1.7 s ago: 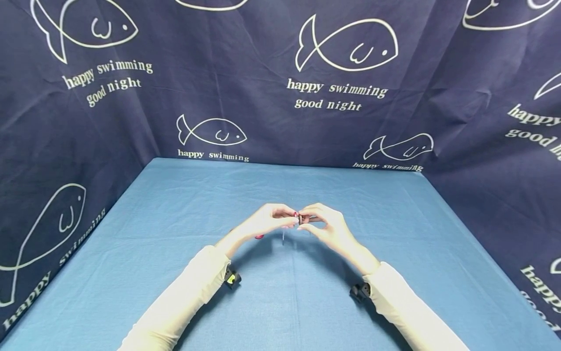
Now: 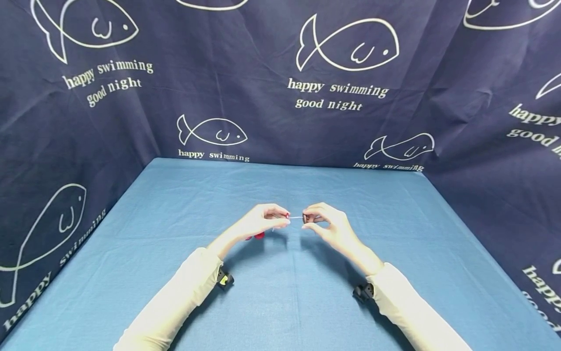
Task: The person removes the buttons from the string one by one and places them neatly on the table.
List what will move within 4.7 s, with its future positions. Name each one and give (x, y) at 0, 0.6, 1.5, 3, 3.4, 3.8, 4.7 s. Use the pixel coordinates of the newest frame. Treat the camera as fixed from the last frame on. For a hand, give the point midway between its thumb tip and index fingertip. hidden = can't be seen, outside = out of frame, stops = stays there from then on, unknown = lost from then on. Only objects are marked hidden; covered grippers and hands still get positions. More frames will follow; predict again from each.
red button: (288, 215) (286, 215) (282, 216) (276, 214) (274, 215) (272, 215) (269, 217)
thin white string: (294, 217) (295, 217) (294, 217) (294, 216) (294, 216) (310, 226) (309, 227)
left hand: (293, 219) (292, 219) (288, 219) (282, 218) (279, 218) stops

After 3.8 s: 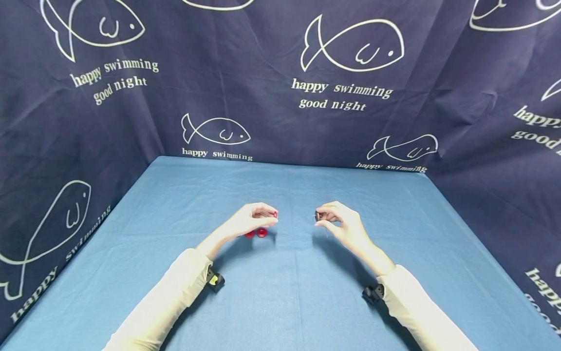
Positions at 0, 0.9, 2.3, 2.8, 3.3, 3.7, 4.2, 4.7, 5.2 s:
red button: (275, 214) (272, 216) (262, 219) (252, 218) (244, 217) (236, 219) (228, 224) (226, 229) (224, 230)
left hand: (281, 217) (280, 219) (269, 223) (259, 222) (250, 217) (241, 221) (234, 227) (231, 232) (232, 232)

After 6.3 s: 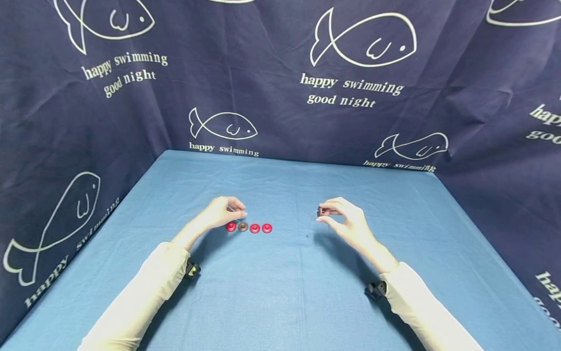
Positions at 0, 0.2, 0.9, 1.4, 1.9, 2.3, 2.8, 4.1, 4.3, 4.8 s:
brown button: (319, 212) (318, 212) (312, 213) (310, 213) (308, 214) (308, 214) (307, 214) (297, 211) (294, 211) (289, 210)
thin white string: (311, 223) (310, 223) (304, 223) (301, 224) (299, 225) (300, 229) (305, 230) (302, 213) stops
left hand: (249, 213) (256, 211) (282, 212) (298, 215) (307, 217) (310, 217) (313, 218) (304, 214) (302, 213) (296, 213)
right hand: (325, 215) (324, 215) (318, 216) (317, 216) (314, 216) (312, 218) (311, 219) (317, 217) stops

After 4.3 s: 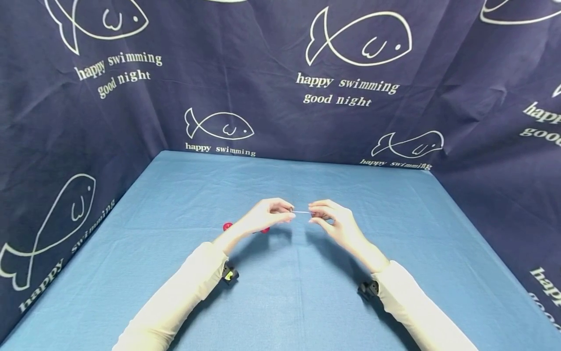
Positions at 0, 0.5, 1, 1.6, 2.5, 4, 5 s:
brown button: (291, 211) (286, 210) (284, 211) (282, 213) (279, 212) (277, 213) (267, 212)
thin white string: (299, 212) (299, 212) (299, 212) (299, 213) (299, 213) (315, 222) (313, 223)
left hand: (299, 213) (293, 213) (289, 213) (289, 215) (286, 215) (284, 215) (275, 215)

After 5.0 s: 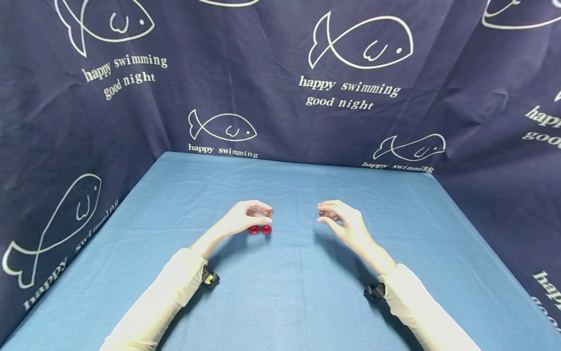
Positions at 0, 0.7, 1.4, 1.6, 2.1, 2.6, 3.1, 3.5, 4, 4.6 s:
brown button: (269, 213) (257, 212) (252, 211) (251, 212) (248, 211) (242, 210) (237, 210) (230, 208) (227, 212) (220, 217)
left hand: (276, 216) (264, 214) (259, 213) (258, 214) (254, 214) (249, 213) (243, 212) (237, 211) (233, 214) (227, 219)

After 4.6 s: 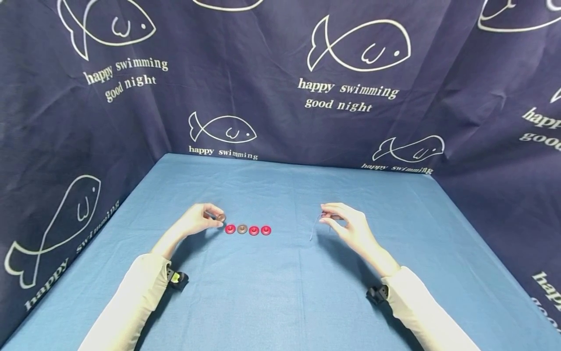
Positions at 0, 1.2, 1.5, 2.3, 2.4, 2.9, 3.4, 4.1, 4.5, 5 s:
brown button: (220, 218) (220, 225) (219, 226) (219, 230) (219, 230) (219, 230) (219, 230) (219, 230) hidden hidden
left hand: (226, 220) (226, 229) (224, 229) (226, 218) (228, 217) (236, 216) (241, 216) (244, 216) (252, 216) (257, 216)

